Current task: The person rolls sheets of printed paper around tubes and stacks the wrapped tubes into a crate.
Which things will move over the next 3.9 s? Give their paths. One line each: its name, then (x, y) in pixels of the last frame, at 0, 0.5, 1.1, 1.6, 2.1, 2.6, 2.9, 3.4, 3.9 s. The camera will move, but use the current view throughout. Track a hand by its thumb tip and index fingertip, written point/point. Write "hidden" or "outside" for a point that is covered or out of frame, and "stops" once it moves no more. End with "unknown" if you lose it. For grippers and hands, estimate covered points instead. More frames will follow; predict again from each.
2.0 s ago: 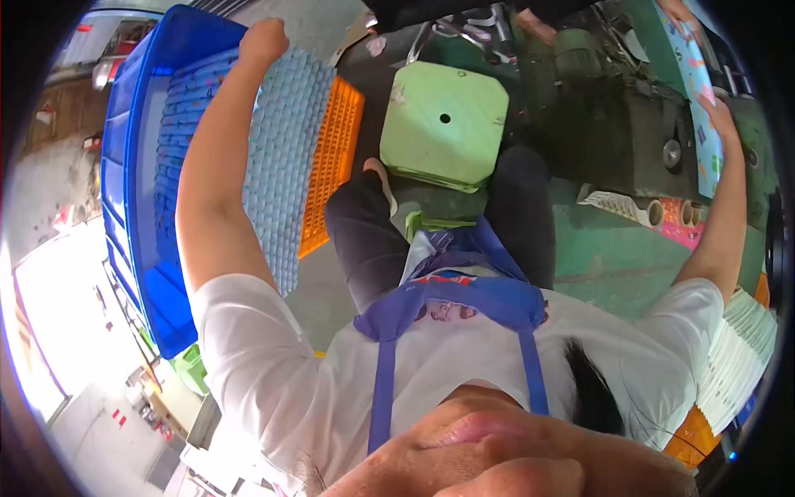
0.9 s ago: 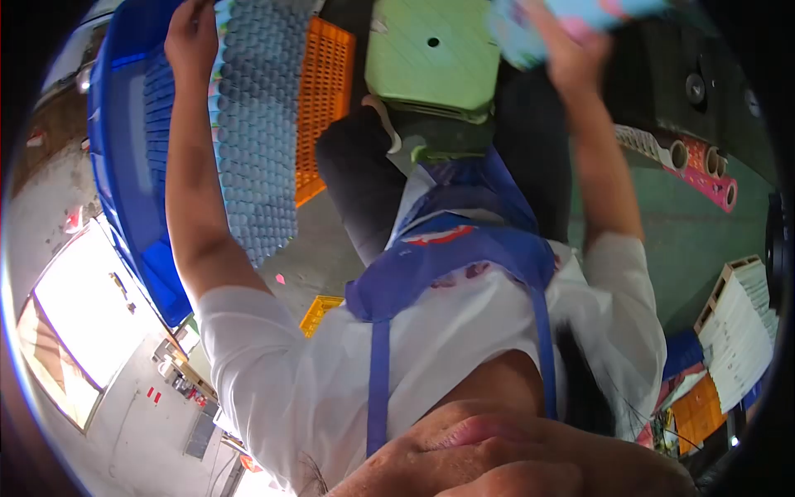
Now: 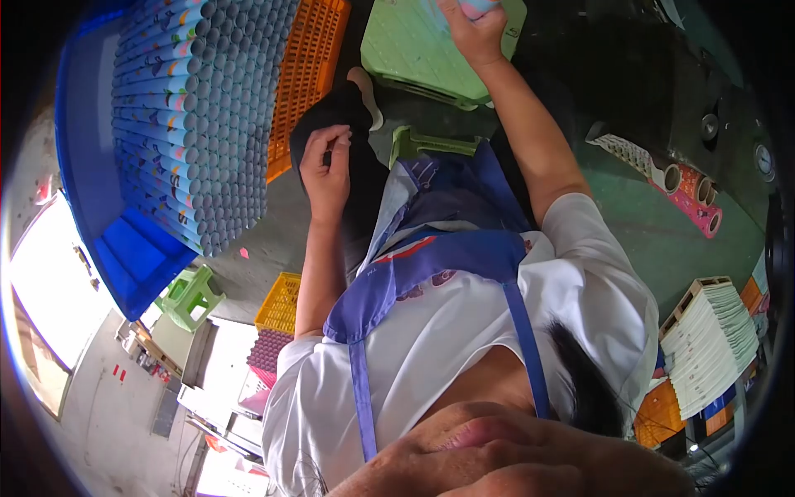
light blue printed paper roll: (472, 7) outside outside outside (403, 85) (344, 151) (330, 162) (238, 46) outside
left hand: (343, 140)/(345, 130) (247, 92)/(242, 75) unknown
right hand: (438, 1)/outside (432, 9)/outside (429, 3)/outside (433, 5)/outside (473, 79)/(477, 65) (436, 125)/(434, 108) (440, 116)/(440, 93) (428, 39)/(415, 9) outside

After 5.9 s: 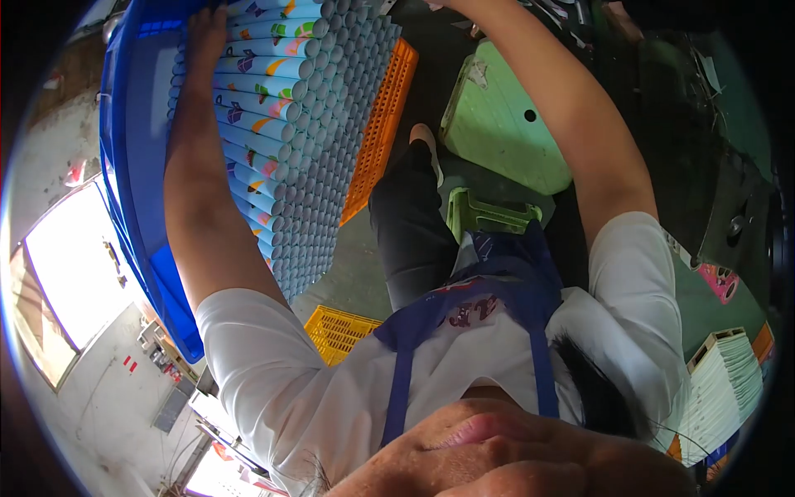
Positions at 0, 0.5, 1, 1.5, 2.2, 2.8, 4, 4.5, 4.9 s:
light blue printed paper roll: hidden hidden (770, 220) (730, 315) (574, 116) (584, 105) (622, 159) (552, 230) (508, 274)
left hand: (218, 18)/(217, 5) outside/(198, 3) (434, 218)/(439, 208) (491, 276)/(494, 271) (447, 291)/(451, 283) (428, 294)/(427, 280) unknown
right hand: outside (717, 196)/(722, 184) unknown

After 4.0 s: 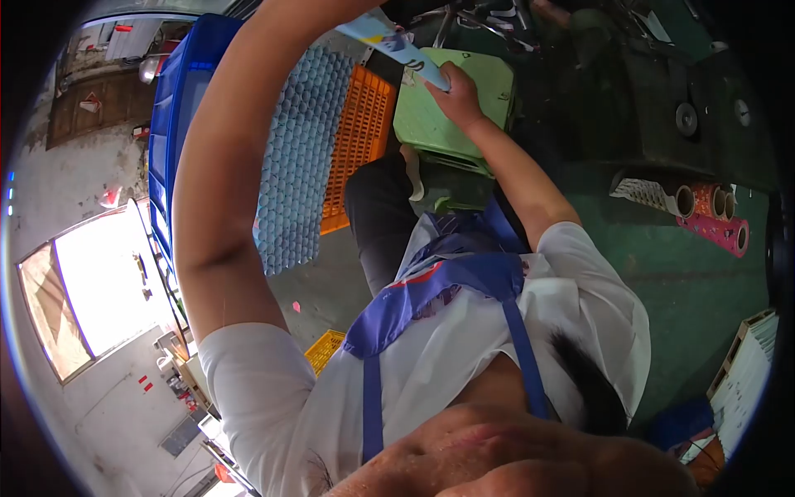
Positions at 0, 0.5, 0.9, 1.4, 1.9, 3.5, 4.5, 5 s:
light blue printed paper roll: (391, 43) (409, 123) (376, 154) (356, 169) (277, 101) hidden hidden hidden
left hand: outside (371, 140)/(362, 117) (343, 180)/(332, 153) (320, 183)/(308, 161) (261, 108)/(265, 96) (235, 71)/(235, 73) (278, 79)/(275, 69) (463, 199)/(466, 197)
right hand: (425, 79)/(440, 72) (455, 111)/(451, 95) (432, 133)/(433, 115) (452, 157)/(440, 138) (352, 102)/(347, 86) (252, 42)/(252, 34) (471, 138)/(464, 132) (506, 206)/(508, 197)

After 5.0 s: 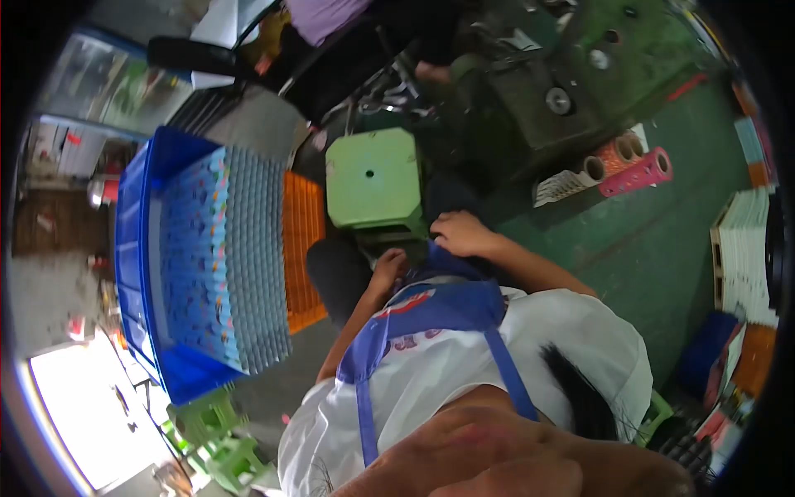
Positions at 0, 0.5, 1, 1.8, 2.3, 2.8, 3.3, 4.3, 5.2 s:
light blue printed paper roll: hidden hidden (540, 29) (591, 140) (355, 133) (362, 144) (348, 127) (324, 125) (341, 146)
left hand: (405, 255)/(407, 254) (403, 260)/(405, 259) (400, 253)/(404, 252) (403, 258)/(405, 258) (400, 261)/(402, 261) (399, 261)/(402, 261) (276, 183)/(275, 174) (359, 36)/(363, 44) (363, 85)/(355, 74)
right hand: (440, 241)/(439, 234) (448, 203)/(450, 197) (530, 13)/(542, 18) (573, 126)/(579, 121) (341, 140)/(349, 126) (344, 158)/(351, 144) (341, 161)/(352, 149) stops

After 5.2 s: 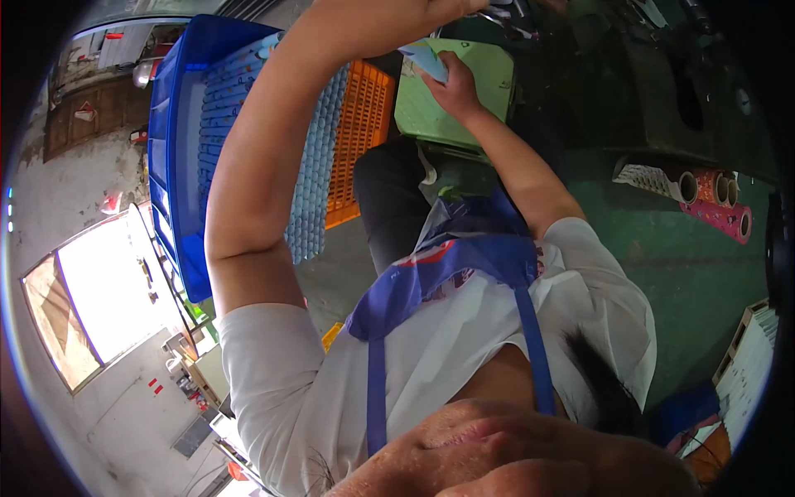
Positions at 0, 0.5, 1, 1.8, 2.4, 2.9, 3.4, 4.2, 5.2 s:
light blue printed paper roll: (425, 58) (435, 78) (446, 61) (429, 60) (393, 7) (379, 32) (388, 44) (396, 119) (426, 138)
left hand: outside outside (225, 38)/(225, 20) outside outside (235, 35)/(224, 11) (192, 59)/(177, 42) (356, 155)/(350, 129) (383, 200)/(406, 203)
right hand: (416, 70)/(434, 62) (423, 52)/(433, 36) (421, 73)/(436, 64) (423, 79)/(437, 71) (434, 60)/(453, 50) (452, 111)/(476, 99) (512, 104)/(522, 97) (451, 102)/(452, 81) (474, 29)/(449, 6)

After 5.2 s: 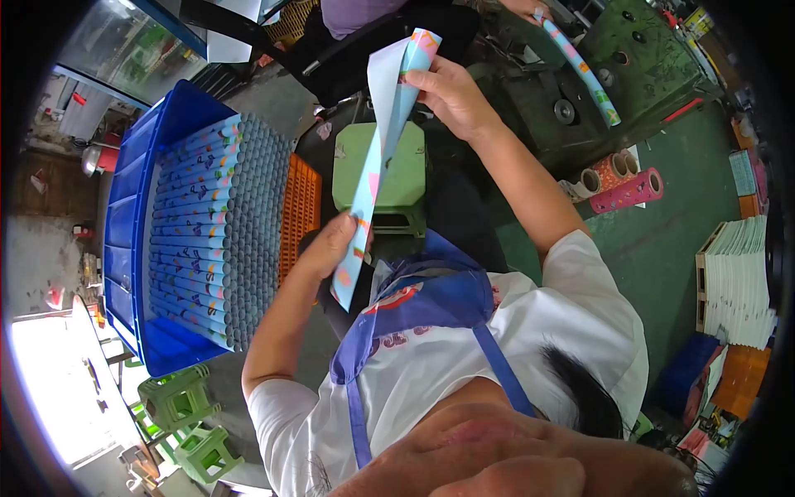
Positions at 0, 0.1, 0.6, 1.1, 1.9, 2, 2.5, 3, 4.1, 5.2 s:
light blue printed paper roll: (383, 155) (385, 156) (378, 164) (369, 163) (343, 210) (340, 221) (332, 228) (332, 234) (223, 152) hidden
left hand: (351, 218)/(365, 233) (351, 224)/(374, 245) (340, 242)/(364, 263) (357, 215)/(378, 224) (324, 267)/(349, 288) (320, 275)/(349, 298) (308, 255)/(301, 247) (317, 261)/(300, 247) (201, 163)/(205, 150) (183, 157)/(177, 159)
right hand: (412, 72)/(395, 66) (411, 71)/(394, 65) (416, 73)/(382, 57) (377, 103)/(364, 90) (383, 88)/(353, 81) (377, 105)/(354, 98) (347, 150)/(345, 134) (392, 218)/(391, 196) (253, 149)/(240, 139) (354, 161)/(353, 156)

